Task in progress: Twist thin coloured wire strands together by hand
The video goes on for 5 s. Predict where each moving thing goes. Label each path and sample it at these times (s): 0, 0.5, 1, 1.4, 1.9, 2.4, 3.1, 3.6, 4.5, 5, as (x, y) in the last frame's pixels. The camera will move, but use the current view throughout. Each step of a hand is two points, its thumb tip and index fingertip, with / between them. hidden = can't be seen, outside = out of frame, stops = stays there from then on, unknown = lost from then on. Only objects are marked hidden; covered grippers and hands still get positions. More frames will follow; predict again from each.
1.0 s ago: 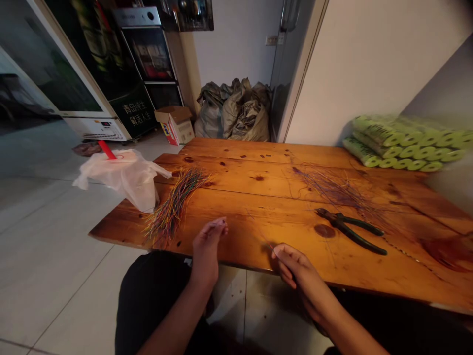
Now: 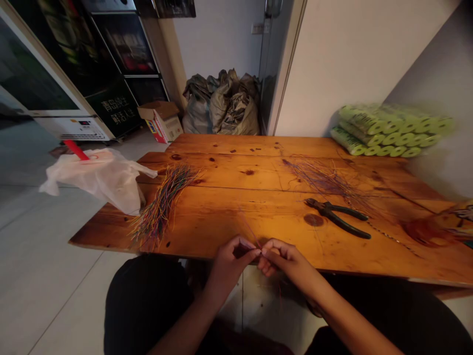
thin purple and orange wire strands: (259, 249) (259, 253) (237, 234) (232, 230) (229, 229) (231, 238) (257, 244) (257, 244) (258, 255) (260, 266)
left hand: (258, 249)/(254, 252) (257, 249)/(255, 254) (229, 226)/(231, 234) (222, 221)/(225, 228) (216, 220)/(218, 227) (213, 221)/(215, 228) (254, 242)/(255, 247) (256, 243)/(257, 249) (256, 251)/(256, 252) (258, 264)/(259, 266)
right hand: (261, 248)/(263, 258) (261, 252)/(261, 261) (251, 229)/(245, 213) (242, 232)/(239, 213) (243, 247)/(237, 227) (265, 268)/(251, 263) (261, 245)/(264, 240) (262, 242)/(259, 249) (261, 253)/(261, 262) (262, 265)/(262, 269)

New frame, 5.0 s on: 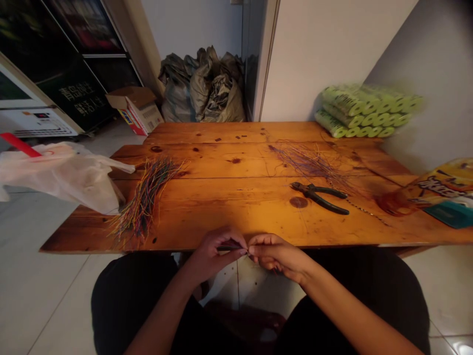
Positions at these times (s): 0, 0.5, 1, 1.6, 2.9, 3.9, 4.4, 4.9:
thin purple and orange wire strands: (248, 250) (247, 256) (248, 239) (249, 240) (251, 239) (250, 242) (248, 241) (250, 244)
left hand: (245, 249)/(246, 251) (248, 256)/(248, 257) (246, 236)/(242, 239) (245, 238)/(248, 243) (247, 238)/(245, 239) (246, 238)/(249, 238) (244, 238)/(247, 238) (247, 243)/(249, 243)
right hand: (249, 250)/(249, 253) (248, 253)/(249, 258) (252, 238)/(249, 246) (253, 239)/(251, 244) (256, 241)/(253, 244) (259, 244)/(253, 245) (263, 235)/(254, 249) (253, 248)/(255, 249)

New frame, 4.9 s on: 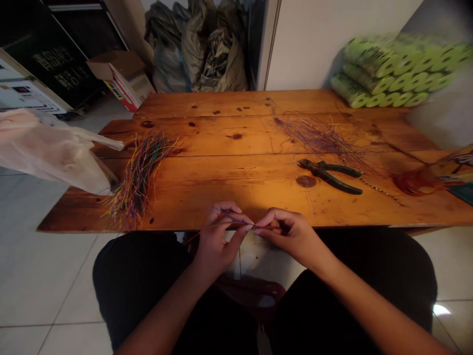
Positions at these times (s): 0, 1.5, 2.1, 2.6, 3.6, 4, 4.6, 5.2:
thin purple and orange wire strands: (251, 226) (254, 226) (255, 225) (253, 221) (238, 217) (231, 221) (231, 218) (235, 217)
left hand: (249, 224)/(251, 224) (247, 224)/(250, 223) (248, 225)/(252, 223) (249, 220)/(251, 221) (222, 202)/(223, 201) (219, 201)/(217, 202) (217, 198)/(214, 194) (213, 198)/(217, 198)
right hand: (255, 230)/(257, 231) (263, 218)/(256, 231) (260, 226)/(259, 224) (269, 226)/(261, 222) (253, 233)/(247, 246) (243, 244)/(242, 260) (245, 237)/(241, 257) (246, 237)/(241, 253)

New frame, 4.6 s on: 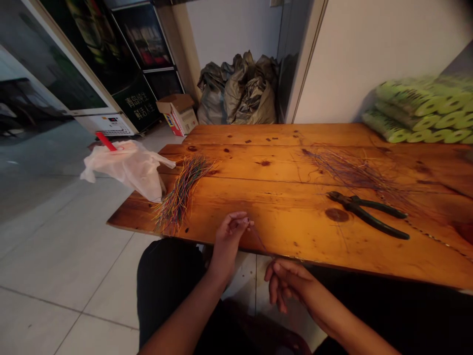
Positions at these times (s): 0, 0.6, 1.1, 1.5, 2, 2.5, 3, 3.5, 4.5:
thin purple and orange wire strands: (260, 240) (263, 239) (263, 240) (264, 239) (265, 241) (270, 244) (270, 243) (179, 172) hidden
left hand: (249, 218)/(246, 214) (245, 218)/(248, 218) (246, 218)/(249, 220) (247, 220)/(247, 219) (247, 221)/(247, 219) (258, 228)/(264, 226) (260, 225)/(262, 232) (177, 173)/(176, 179) (290, 227)/(290, 234)
right hand: (273, 262)/(267, 282) (273, 262)/(266, 278) (272, 261)/(267, 274) (274, 261)/(268, 272) (274, 264)/(268, 275) (276, 262)/(270, 273) (278, 261)/(270, 278) (284, 265)/(276, 284) (356, 186)/(359, 174)

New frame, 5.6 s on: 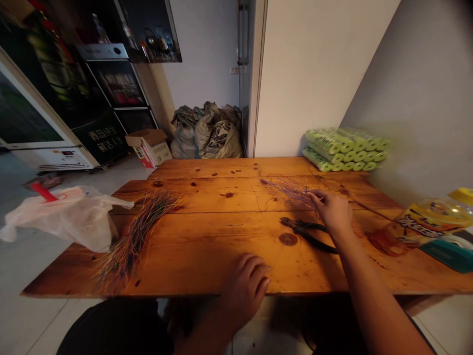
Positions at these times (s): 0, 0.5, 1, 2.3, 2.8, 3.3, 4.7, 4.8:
thin purple wire strands: (303, 194) (305, 187) (304, 185) (246, 208) (228, 215) (218, 213) (218, 228) (219, 228)
left hand: (267, 280)/(273, 272) (291, 311)/(301, 287) (271, 282)/(276, 253) (216, 212)/(221, 201) (195, 213)/(203, 210) (159, 215)/(161, 209) (208, 221)/(210, 217) (208, 221)/(210, 217)
right hand: (310, 193)/(309, 193) (315, 186)/(311, 185) (324, 183)/(317, 182) (257, 210)/(254, 210) (247, 222)/(245, 220) (260, 211)/(256, 210) (231, 236)/(226, 241) (232, 237)/(225, 241)

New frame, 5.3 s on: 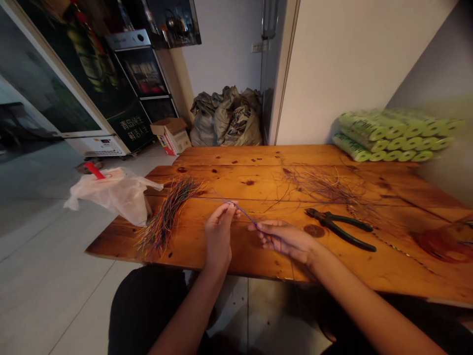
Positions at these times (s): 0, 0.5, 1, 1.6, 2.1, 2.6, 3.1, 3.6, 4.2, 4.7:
thin purple wire strands: (245, 215) (250, 218) (306, 184) (270, 223) (263, 225) (264, 227) (257, 231) (256, 239) (289, 212) (289, 211)
left hand: (234, 206)/(235, 204) (236, 209)/(239, 206) (294, 294)/(306, 290) (247, 238)/(260, 231) (261, 246)/(273, 237) (266, 242)/(272, 235) (264, 238)/(245, 204) (261, 241)/(250, 198) (255, 240)/(257, 238) (273, 242)/(274, 232)
right hand: (259, 226)/(250, 226) (261, 229)/(255, 230) (306, 187)/(303, 184) (275, 226)/(272, 225) (266, 239)/(265, 241) (266, 237)/(266, 239) (263, 240)/(258, 242) (261, 241)/(259, 247) (288, 218)/(288, 218) (289, 217)/(287, 216)

